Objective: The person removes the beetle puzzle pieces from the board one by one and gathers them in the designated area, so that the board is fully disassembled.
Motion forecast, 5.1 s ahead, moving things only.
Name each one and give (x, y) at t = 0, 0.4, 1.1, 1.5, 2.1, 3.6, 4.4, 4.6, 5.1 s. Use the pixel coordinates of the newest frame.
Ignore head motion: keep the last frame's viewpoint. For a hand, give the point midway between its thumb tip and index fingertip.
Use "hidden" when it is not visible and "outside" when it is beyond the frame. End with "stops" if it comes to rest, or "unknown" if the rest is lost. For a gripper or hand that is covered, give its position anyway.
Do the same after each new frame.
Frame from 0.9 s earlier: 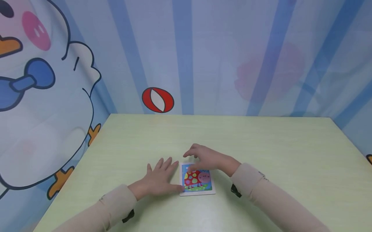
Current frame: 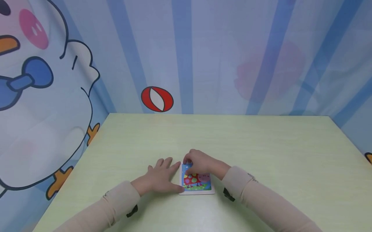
blue corner puzzle piece with yellow spot: (186, 168) (186, 168) (186, 167) (195, 161) (237, 149) (269, 146) stops
right hand: (184, 165) (184, 165) (184, 163) (193, 153) (232, 143) (262, 141) (262, 141) (262, 140) (246, 131)

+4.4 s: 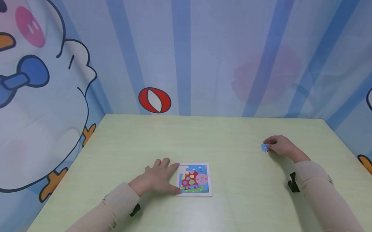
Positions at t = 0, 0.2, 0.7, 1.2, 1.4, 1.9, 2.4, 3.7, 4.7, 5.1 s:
right hand: (259, 142) (259, 142) (243, 133) (212, 145) (203, 150) (191, 162) (190, 167) (189, 165) (191, 163) (191, 162)

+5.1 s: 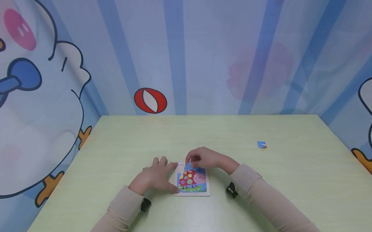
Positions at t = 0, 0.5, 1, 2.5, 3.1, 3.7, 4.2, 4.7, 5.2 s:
blue edge puzzle piece with red strip: (190, 167) (202, 160) (234, 147) (276, 144) stops
right hand: (188, 162) (200, 155) (229, 142) (268, 138) (268, 139) (268, 139) (260, 131) (239, 131) (219, 142)

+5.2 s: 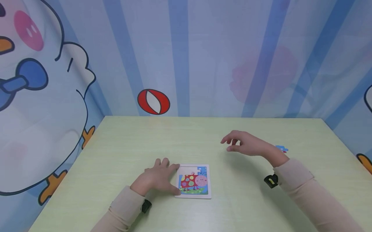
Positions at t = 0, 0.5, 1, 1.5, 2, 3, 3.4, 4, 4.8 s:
right hand: (221, 144) (204, 156) (198, 165) (196, 170) (197, 171) (198, 171) (197, 171) (197, 168) (198, 165)

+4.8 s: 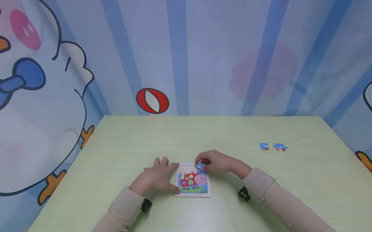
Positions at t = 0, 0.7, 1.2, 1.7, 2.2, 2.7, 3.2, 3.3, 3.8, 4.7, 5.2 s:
blue corner puzzle piece with antennae: (201, 168) (205, 166) (230, 155) (257, 144) (283, 140) (298, 142) (298, 146) stops
right hand: (198, 164) (203, 160) (223, 149) (249, 139) (271, 134) (285, 136) (288, 139) (287, 140) (287, 140) (283, 136) (262, 128)

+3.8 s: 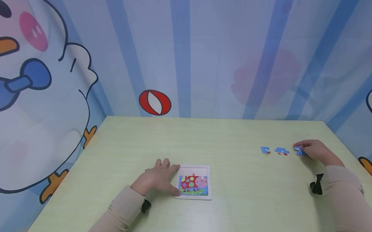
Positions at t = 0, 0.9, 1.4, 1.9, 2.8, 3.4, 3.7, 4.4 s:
right hand: (289, 144) (285, 139) (264, 131) (234, 138) (193, 161) (183, 171) (183, 174) (183, 176)

